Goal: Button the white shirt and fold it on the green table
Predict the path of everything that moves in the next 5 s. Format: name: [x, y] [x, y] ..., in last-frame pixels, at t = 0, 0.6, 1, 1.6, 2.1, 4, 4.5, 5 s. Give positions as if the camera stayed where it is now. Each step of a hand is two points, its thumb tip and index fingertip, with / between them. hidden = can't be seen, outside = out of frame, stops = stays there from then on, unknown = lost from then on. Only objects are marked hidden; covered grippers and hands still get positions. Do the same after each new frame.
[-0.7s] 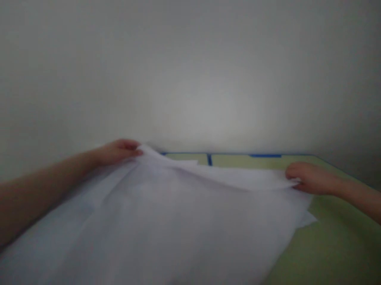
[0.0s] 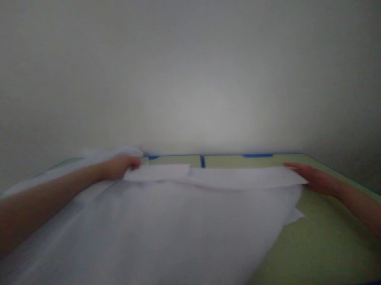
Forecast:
white shirt: [182, 222] [181, 221] [189, 223] [200, 217] [197, 218] [170, 224] stops
left hand: [129, 173]/[133, 171] [121, 167]/[126, 166] [120, 165]/[124, 164] [135, 171]/[141, 164] [141, 168]/[150, 167] [153, 158]/[148, 159] unknown
right hand: [299, 170]/[285, 167] [292, 204]/[293, 202] [336, 220]/[333, 216] [273, 170]/[275, 165] [269, 164]/[270, 162] [176, 158]/[178, 160] [168, 155]/[175, 159] [159, 168]/[152, 162]

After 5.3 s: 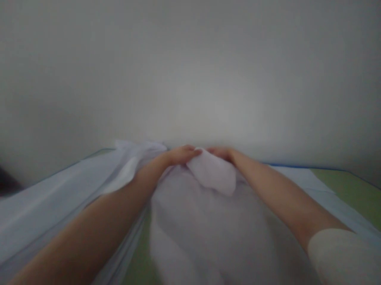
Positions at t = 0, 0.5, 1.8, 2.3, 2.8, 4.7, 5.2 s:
white shirt: [214, 222] [223, 222] [244, 215] [241, 212] [241, 216] [237, 209] [239, 212]
left hand: [201, 152]/[199, 159] [187, 181]/[196, 174] unknown
right hand: [204, 163]/[201, 162] [217, 145]/[215, 143] [298, 156]/[299, 160] [322, 159]/[330, 161] [311, 145]/[315, 144] [311, 173]/[311, 175] [306, 176]/[307, 164]

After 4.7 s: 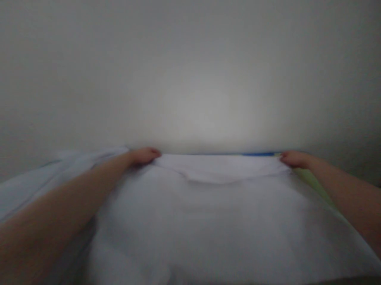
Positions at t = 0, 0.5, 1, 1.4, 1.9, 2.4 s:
white shirt: [214, 214] [216, 217] [216, 217] [215, 216] [221, 209] [222, 208]
left hand: [161, 156]/[159, 160] [189, 164]/[192, 156] [187, 185]/[192, 166] [181, 174]/[183, 162] [165, 170]/[166, 158] [158, 185]/[169, 171]
right hand: [280, 163]/[281, 164] [276, 167]/[276, 155] [271, 158]/[270, 154] [263, 166]/[262, 158] [273, 164]/[272, 157] [260, 165]/[257, 159]

